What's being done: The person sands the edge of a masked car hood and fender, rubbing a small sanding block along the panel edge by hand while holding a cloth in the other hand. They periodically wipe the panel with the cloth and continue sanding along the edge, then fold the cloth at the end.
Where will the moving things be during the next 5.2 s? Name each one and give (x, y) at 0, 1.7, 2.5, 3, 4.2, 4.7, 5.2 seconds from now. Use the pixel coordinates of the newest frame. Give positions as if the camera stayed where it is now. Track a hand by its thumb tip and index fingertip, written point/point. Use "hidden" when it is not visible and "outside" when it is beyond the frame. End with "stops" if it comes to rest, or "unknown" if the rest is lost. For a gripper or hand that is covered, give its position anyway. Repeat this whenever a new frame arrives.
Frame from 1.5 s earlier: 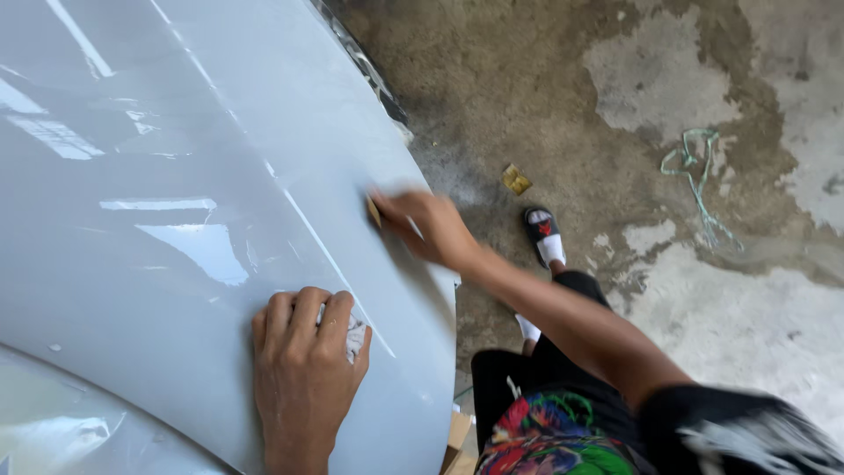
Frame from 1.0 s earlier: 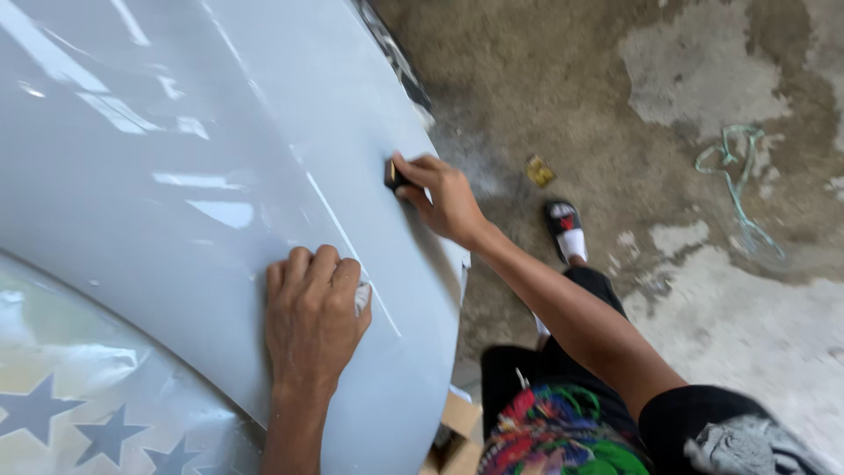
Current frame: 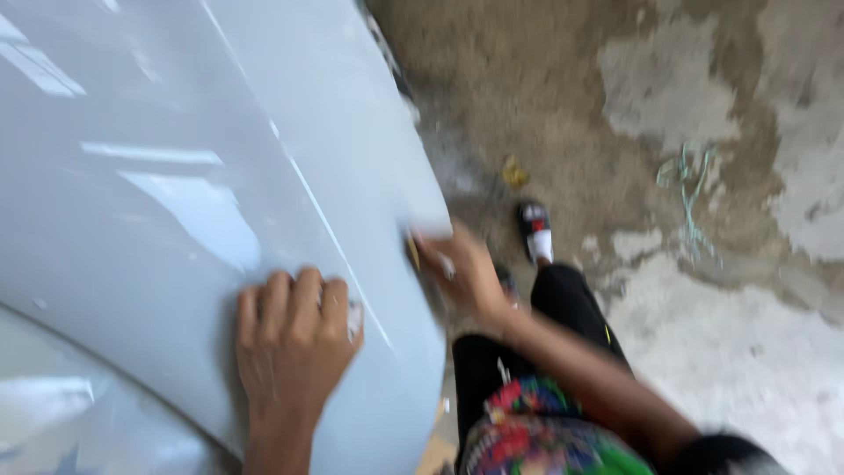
small dark sanding block: (413, 251) (422, 317) (427, 260) (443, 322) (425, 313) (435, 336) (425, 279)
crumpled light grey cloth: (352, 318) (341, 304) (339, 310) (340, 317) (353, 297) (356, 291) (358, 286)
left hand: (335, 295)/(328, 298) (339, 294)/(332, 286) (337, 298)/(332, 288) (339, 301)/(334, 290) (339, 279)/(328, 295) (343, 276)/(333, 284) (352, 274)/(340, 276)
right hand: (412, 232)/(409, 212) (434, 279)/(426, 261) (440, 254)/(431, 237) (457, 292)/(446, 266) (437, 305)/(421, 271) (444, 308)/(427, 280) (424, 247)/(419, 231)

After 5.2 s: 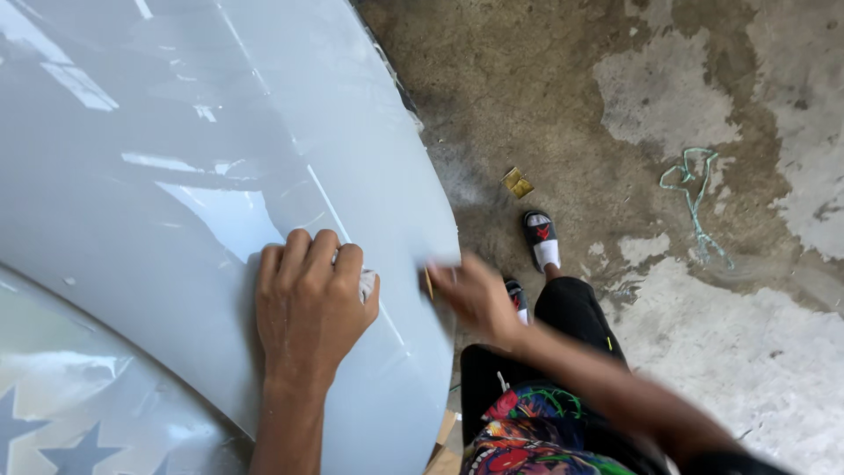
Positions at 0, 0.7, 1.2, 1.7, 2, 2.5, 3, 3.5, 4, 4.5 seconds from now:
small dark sanding block: (427, 282) (399, 210) (424, 309) (428, 305) (440, 139) (688, 141) (695, 138) (702, 135) (553, 10) hidden
crumpled light grey cloth: (364, 282) (361, 277) (362, 285) (355, 293) (344, 259) (430, 94) outside (495, 23) (505, 52) hidden
white plastic bucket: hidden hidden outside outside outside outside outside outside (484, 27) (489, 30)
left hand: (358, 271)/(347, 272) (363, 269)/(349, 265) (362, 278)/(352, 268) (351, 279)/(347, 270) (351, 259)/(343, 249) (430, 107)/(424, 105) outside (496, 19)/(490, 17) (517, 31)/(505, 43) (470, 18)/(462, 30)
right hand: (425, 252)/(421, 237) (416, 205)/(407, 190) (438, 300)/(424, 277) (440, 287)/(418, 257) (426, 144)/(426, 127) (680, 112)/(672, 113) (750, 22)/(745, 28) (709, 89)/(705, 98) (536, 9)/(525, 10) (463, 6)/(462, 14)

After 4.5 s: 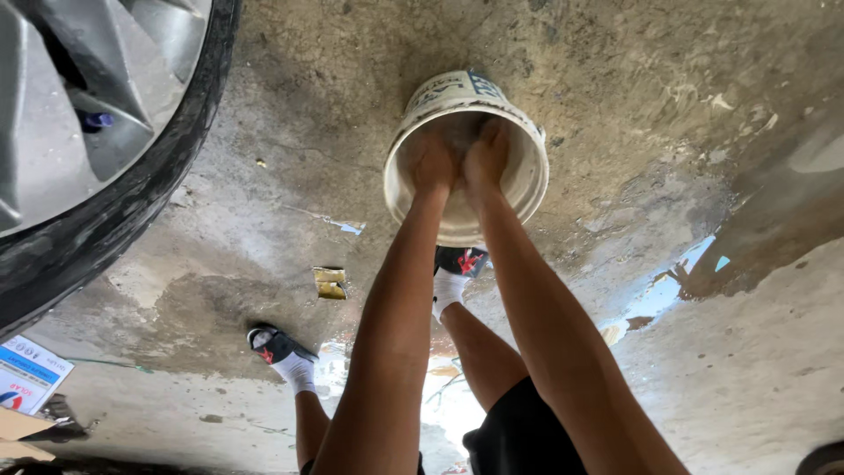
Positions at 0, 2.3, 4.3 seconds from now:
right hand: (494, 59)/(485, 45) outside outside

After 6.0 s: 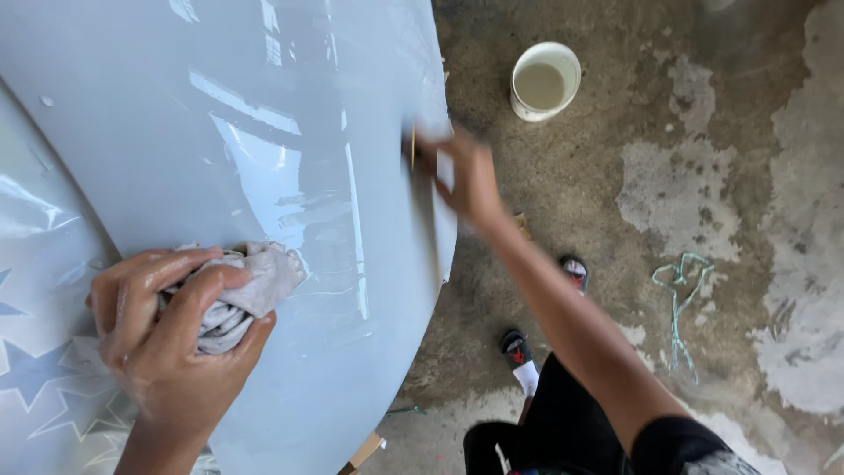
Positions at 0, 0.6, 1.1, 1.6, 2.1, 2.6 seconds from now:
small dark sanding block: (410, 146) (405, 113) (419, 225) (408, 286) (426, 278) (436, 269)
crumpled light grey cloth: (243, 290) (241, 281) (246, 266) (243, 254) (214, 280) (188, 302)
left hand: (255, 305)/(239, 285) (258, 295)/(234, 278) (255, 278)/(240, 267) (242, 274)/(231, 265) (215, 305)/(197, 289) (190, 321)/(170, 308)
right hand: (422, 185)/(412, 154) (415, 166)/(408, 143) (433, 245)/(418, 230) (430, 297)/(417, 275) (440, 277)/(438, 249) (441, 261)/(440, 236)

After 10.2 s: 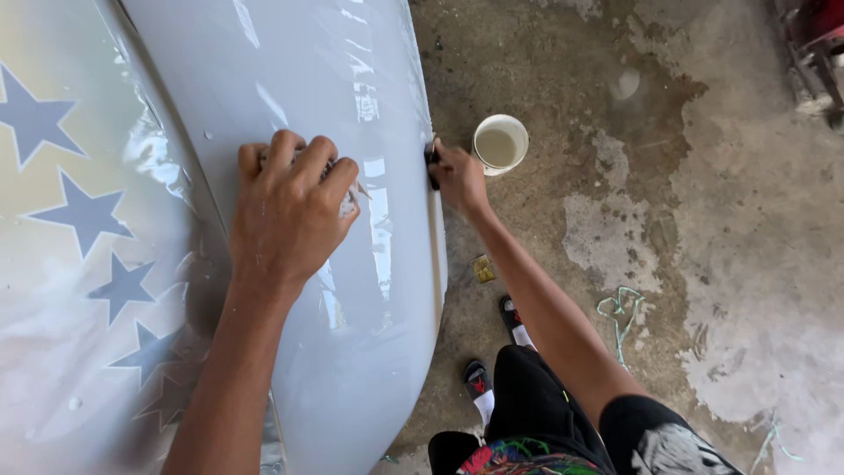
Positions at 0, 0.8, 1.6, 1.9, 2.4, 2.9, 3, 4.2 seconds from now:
small dark sanding block: (433, 164) (427, 183) (390, 248) (388, 252) (386, 289) (408, 293) (429, 189) (414, 280)
crumpled light grey cloth: (346, 195) (341, 204) (305, 238) (297, 235) (292, 230) (313, 211) (319, 208) (276, 261)
left hand: (348, 197)/(344, 179) (339, 209)/(339, 187) (308, 245)/(306, 225) (297, 241)/(296, 226) (296, 239)/(298, 220) (318, 211)/(323, 198) (319, 211)/(324, 192) (285, 279)/(285, 258)
right hand: (444, 166)/(438, 179) (433, 181)/(431, 185) (407, 245)/(398, 212) (410, 238)/(395, 229) (405, 257)/(395, 238) (420, 284)/(417, 251) (424, 208)/(423, 192) (428, 253)/(419, 249)

